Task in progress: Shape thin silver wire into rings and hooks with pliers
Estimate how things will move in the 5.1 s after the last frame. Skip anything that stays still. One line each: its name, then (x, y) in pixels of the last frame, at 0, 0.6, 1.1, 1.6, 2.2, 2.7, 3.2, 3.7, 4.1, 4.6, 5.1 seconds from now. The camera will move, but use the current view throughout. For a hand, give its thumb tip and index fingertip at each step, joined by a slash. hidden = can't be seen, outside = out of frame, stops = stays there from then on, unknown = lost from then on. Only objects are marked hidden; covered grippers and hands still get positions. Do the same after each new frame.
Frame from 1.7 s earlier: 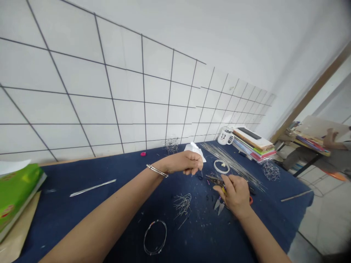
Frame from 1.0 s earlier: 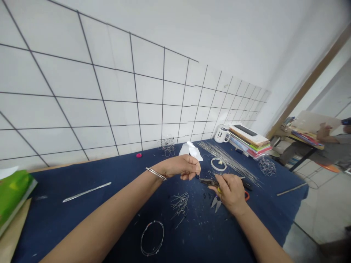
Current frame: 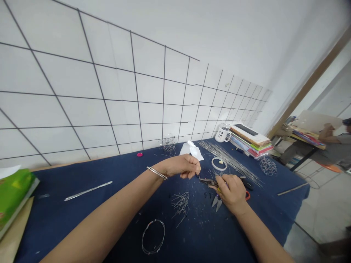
yellow-handled pliers: (214, 186) (212, 187) (213, 188) (213, 181) (210, 186) (210, 187) (210, 188) (209, 189) stops
right hand: (214, 187)/(216, 179) (211, 189)/(212, 182) (213, 193)/(213, 187) (212, 187)/(215, 176) (210, 190)/(213, 180) (211, 189)/(212, 180) (210, 190)/(212, 181) (209, 191)/(211, 183) (208, 192)/(209, 184) (206, 194)/(207, 188) (205, 195)/(206, 190)

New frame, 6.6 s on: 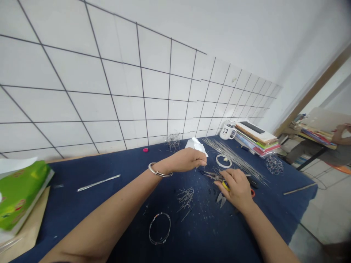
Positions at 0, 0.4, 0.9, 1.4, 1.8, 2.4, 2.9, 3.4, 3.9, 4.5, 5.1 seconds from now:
bent silver wire piece: (201, 168) (200, 169) (201, 168) (201, 167) (202, 167) (201, 168) (196, 169) (190, 171) hidden hidden hidden
bent silver wire piece: hidden hidden hidden hidden hidden hidden hidden hidden hidden (199, 196) (195, 170)
left hand: (204, 162)/(201, 168) (205, 163)/(202, 169) (208, 162)/(207, 168) (209, 161)/(208, 165) (209, 160)/(209, 164) (207, 161)/(207, 165) (198, 166)/(197, 168) (191, 171)/(192, 171) (191, 192)/(193, 191) (204, 196)/(206, 197) (200, 162)/(201, 165)

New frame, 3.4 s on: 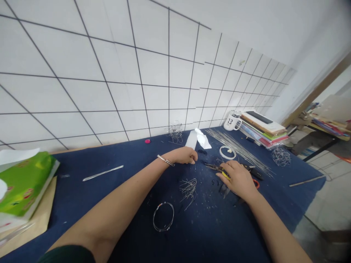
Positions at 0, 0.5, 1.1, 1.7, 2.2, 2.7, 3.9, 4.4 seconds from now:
bent silver wire piece: hidden hidden (203, 188) (198, 162) (202, 161) (202, 165) stops
left hand: (194, 163)/(195, 163) (194, 183)/(196, 182) (208, 188)/(209, 189) (203, 153)/(205, 156) (205, 154)/(203, 158) (206, 158)/(203, 163) stops

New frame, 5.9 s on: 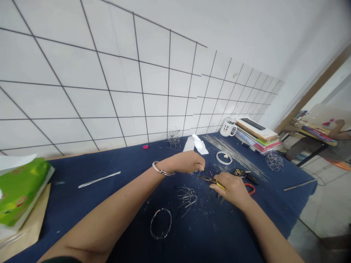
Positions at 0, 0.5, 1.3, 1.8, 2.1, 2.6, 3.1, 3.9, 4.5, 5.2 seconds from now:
yellow-handled pliers: (216, 183) (219, 175) (214, 178) (214, 179) (214, 179) (214, 179) (215, 180) (216, 183) (216, 177) (214, 176)
bent silver wire piece: (199, 174) (197, 167) (200, 172) (200, 173) (200, 172) (201, 170) (202, 170) (203, 172) (194, 165) (196, 169)
left hand: (202, 167)/(200, 173) (202, 161)/(198, 166) (207, 166)/(202, 171) (207, 167)/(202, 172) (207, 167)/(202, 172) (206, 164)/(202, 169) (209, 161)/(202, 166) (208, 166)/(207, 170) (199, 159)/(195, 165) (199, 164)/(199, 168)
right hand: (214, 186)/(215, 179) (217, 181)/(220, 171) (216, 184)/(217, 175) (216, 184)/(217, 175) (215, 184)/(217, 175) (215, 185)/(216, 175) (213, 186)/(216, 175) (213, 187)/(214, 179) (214, 181)/(215, 175) (213, 180)/(214, 176)

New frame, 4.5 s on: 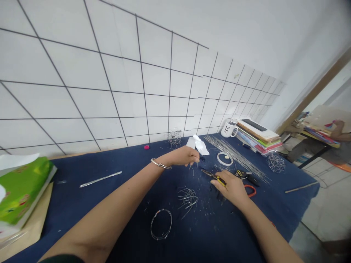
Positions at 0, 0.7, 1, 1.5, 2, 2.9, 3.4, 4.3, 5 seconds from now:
yellow-handled pliers: (217, 178) (215, 177) (214, 179) (213, 181) (215, 181) (215, 181) (215, 183) (213, 180) (210, 184)
bent silver wire piece: (195, 166) (196, 169) (197, 171) (198, 175) (187, 177) (193, 174) (193, 174) hidden hidden
bent silver wire piece: hidden hidden hidden hidden hidden (191, 203) (193, 206) (191, 174) (190, 178)
left hand: (199, 160)/(196, 165) (199, 165)/(200, 168) (200, 167)/(200, 169) (201, 170)/(201, 171) (190, 172)/(189, 172) (192, 198)/(192, 198) (194, 202)/(198, 204) (191, 170)/(191, 171) (193, 172)/(192, 174)
right hand: (215, 182)/(216, 176) (214, 181)/(214, 177) (212, 183)/(213, 179) (210, 185)/(212, 181) (212, 185)/(215, 182) (213, 185)/(215, 181) (213, 187)/(215, 182) (212, 184)/(214, 174) (211, 188)/(211, 178)

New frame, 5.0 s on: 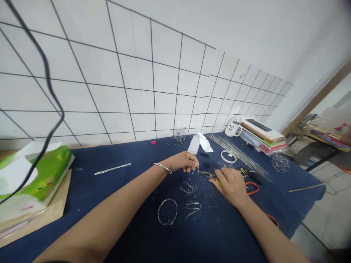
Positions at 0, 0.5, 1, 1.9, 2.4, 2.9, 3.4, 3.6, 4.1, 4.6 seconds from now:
right hand: (216, 182)/(215, 172) (215, 182)/(215, 173) (215, 182)/(216, 174) (212, 185)/(215, 178) (211, 187)/(214, 183) (211, 186)/(214, 180) (217, 179)/(221, 169) (215, 183)/(217, 173) stops

